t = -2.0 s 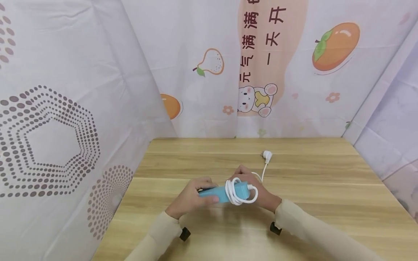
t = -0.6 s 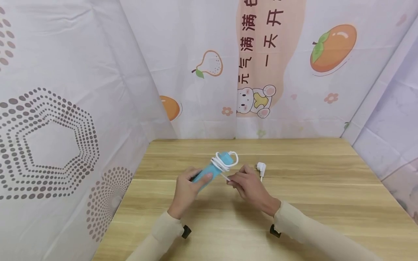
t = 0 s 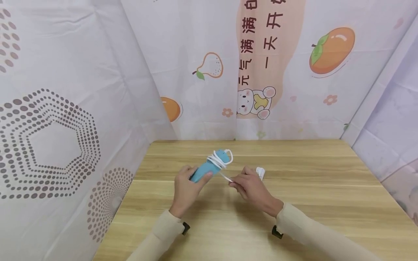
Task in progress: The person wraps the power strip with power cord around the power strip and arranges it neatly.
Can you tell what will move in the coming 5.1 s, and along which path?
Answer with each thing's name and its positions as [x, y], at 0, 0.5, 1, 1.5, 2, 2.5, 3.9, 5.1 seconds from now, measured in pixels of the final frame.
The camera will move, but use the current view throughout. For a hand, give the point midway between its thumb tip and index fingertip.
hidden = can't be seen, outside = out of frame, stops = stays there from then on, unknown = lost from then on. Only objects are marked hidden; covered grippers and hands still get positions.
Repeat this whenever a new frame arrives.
blue power strip with white cord: [210, 167] [205, 165] [208, 169] [211, 174] [215, 183] [219, 197] [223, 196] [227, 204]
left hand: [205, 173] [199, 172] [202, 177] [205, 182] [209, 191] [210, 206] [216, 204] [216, 211]

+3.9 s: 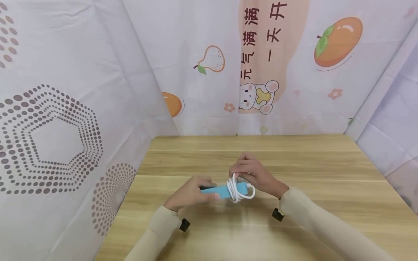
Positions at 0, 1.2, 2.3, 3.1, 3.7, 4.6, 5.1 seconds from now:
blue power strip with white cord: [225, 191] [229, 199] [223, 174] [219, 166] [214, 162] stops
left hand: [218, 199] [218, 206] [218, 177] [215, 170] [210, 168] stops
right hand: [232, 178] [230, 175] [234, 172] [228, 175] [227, 182] [222, 186] [222, 186]

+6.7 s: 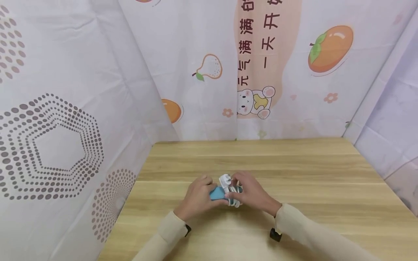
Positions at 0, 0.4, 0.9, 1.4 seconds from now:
right hand: [226, 193] [226, 183] [222, 178] [220, 177]

